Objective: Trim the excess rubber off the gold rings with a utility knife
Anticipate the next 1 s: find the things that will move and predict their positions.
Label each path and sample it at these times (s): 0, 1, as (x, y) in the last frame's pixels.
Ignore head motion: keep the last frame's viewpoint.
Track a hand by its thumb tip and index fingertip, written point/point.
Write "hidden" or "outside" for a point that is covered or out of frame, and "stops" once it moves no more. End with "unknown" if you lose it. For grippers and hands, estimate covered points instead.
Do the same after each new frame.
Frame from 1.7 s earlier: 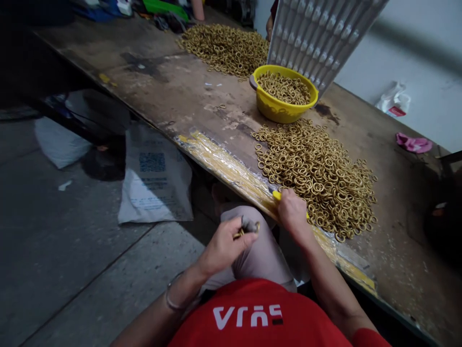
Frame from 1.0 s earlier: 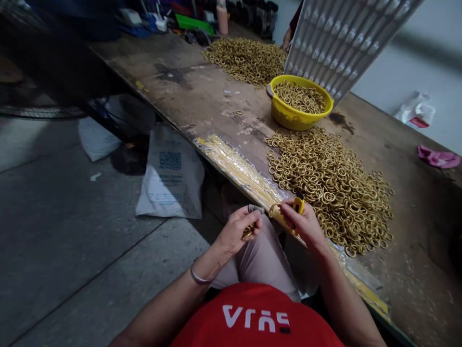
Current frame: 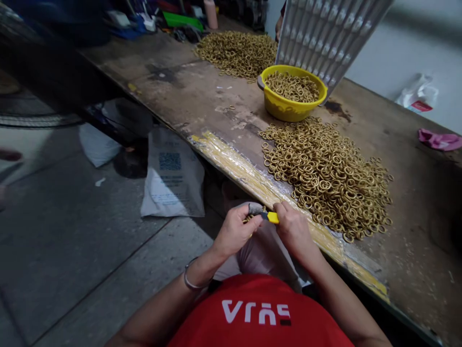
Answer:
yellow utility knife: (273, 218) (290, 212)
small bunch of gold rings: (247, 221) (242, 237)
right hand: (281, 212)/(275, 213) (268, 215)/(267, 219)

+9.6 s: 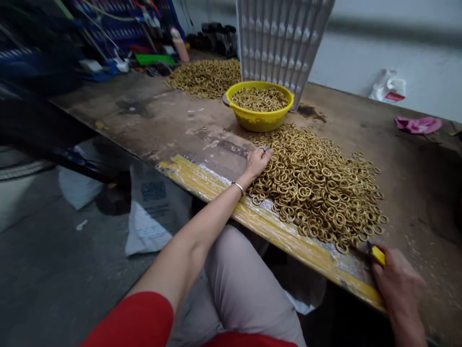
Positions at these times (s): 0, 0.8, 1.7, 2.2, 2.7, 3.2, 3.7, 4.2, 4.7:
yellow utility knife: (378, 255) (378, 254) (378, 254) (383, 255) (284, 267) (272, 266) (261, 277) (284, 229) (262, 223)
gold ring: hidden hidden hidden hidden (249, 269) (247, 278) (245, 270) (250, 293) hidden
right hand: (378, 259)/(374, 249) (378, 256)/(373, 246) (377, 258)/(371, 249) (381, 258)/(378, 252) (261, 266)/(256, 259) (250, 270)/(249, 269) (266, 272)/(258, 273) (288, 232)/(280, 228) (269, 224)/(266, 223)

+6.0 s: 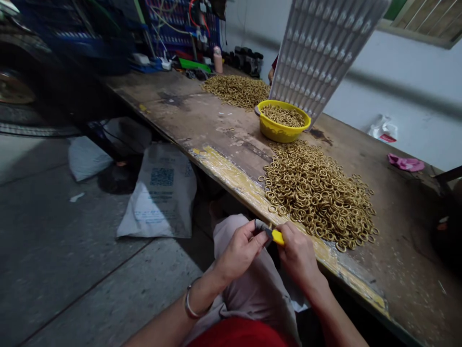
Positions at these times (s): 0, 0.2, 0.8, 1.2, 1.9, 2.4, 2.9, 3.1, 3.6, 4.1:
yellow utility knife: (278, 237) (280, 228) (268, 207) (284, 222) (273, 238) (287, 213) (296, 220) (291, 228) (277, 242) (287, 216)
gold ring: (271, 227) (270, 236) (250, 231) hidden hidden hidden hidden hidden hidden hidden
gold ring: hidden hidden hidden hidden hidden hidden (271, 223) (268, 232) (268, 232) (259, 240)
left hand: (273, 232)/(267, 238) (273, 245)/(268, 253) (254, 224)/(256, 231) (256, 225)/(259, 229) (264, 236)/(260, 242) (256, 229)/(252, 235) (263, 221)/(262, 225) (266, 233)/(267, 239) (268, 239)/(262, 244) (263, 246)/(254, 256)
right hand: (281, 239)/(274, 236) (291, 229)/(284, 229) (271, 211)/(271, 215) (265, 221)/(265, 226) (275, 236)/(268, 236) (287, 215)/(287, 218) (277, 220)/(277, 227) (273, 227)/(272, 234) (281, 242)/(272, 241) (290, 218)/(286, 219)

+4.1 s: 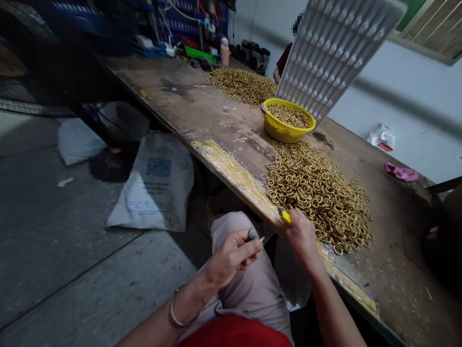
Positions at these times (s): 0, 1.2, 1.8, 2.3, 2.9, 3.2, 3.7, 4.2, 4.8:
yellow utility knife: (287, 217) (272, 245) (274, 203) (280, 205) (270, 237) (266, 241) (291, 209) (266, 192) (282, 227)
gold ring: hidden hidden hidden (264, 207) (255, 228) (259, 234) (281, 257) hidden hidden
small bunch of gold rings: hidden (244, 242) (246, 245) (238, 228) (239, 238) (241, 244) hidden hidden hidden
left hand: (266, 247)/(255, 255) (264, 238)/(256, 244) (267, 243)/(259, 249) (255, 222)/(252, 224) (258, 234)/(251, 238) (260, 239)/(252, 245) (277, 265)/(276, 269) (280, 279)/(286, 277) (264, 232)/(262, 235)
right hand: (289, 219)/(286, 220) (277, 250)/(268, 247) (281, 209)/(277, 207) (263, 208)/(265, 215) (266, 236)/(262, 239) (271, 239)/(266, 240) (290, 211)/(289, 214) (272, 193)/(269, 195) (266, 225)/(263, 229)

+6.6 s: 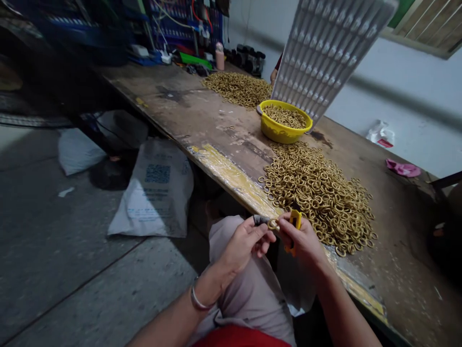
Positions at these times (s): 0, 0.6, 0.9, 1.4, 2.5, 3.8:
yellow utility knife: (295, 223) (281, 240) (288, 213) (271, 204) (294, 222) (276, 250)
gold ring: (273, 224) (277, 235) (295, 279) hidden hidden hidden
gold ring: hidden hidden hidden hidden (275, 221) (268, 238)
left hand: (271, 224)/(268, 227) (276, 244)/(272, 250) (292, 290)/(286, 293) (266, 244)/(261, 250) (252, 236)/(252, 230) (269, 247)/(265, 247)
right hand: (280, 218)/(278, 225) (287, 238)/(280, 237) (292, 217)/(288, 217) (278, 202)/(274, 203) (281, 217)/(284, 224) (283, 251)/(277, 250)

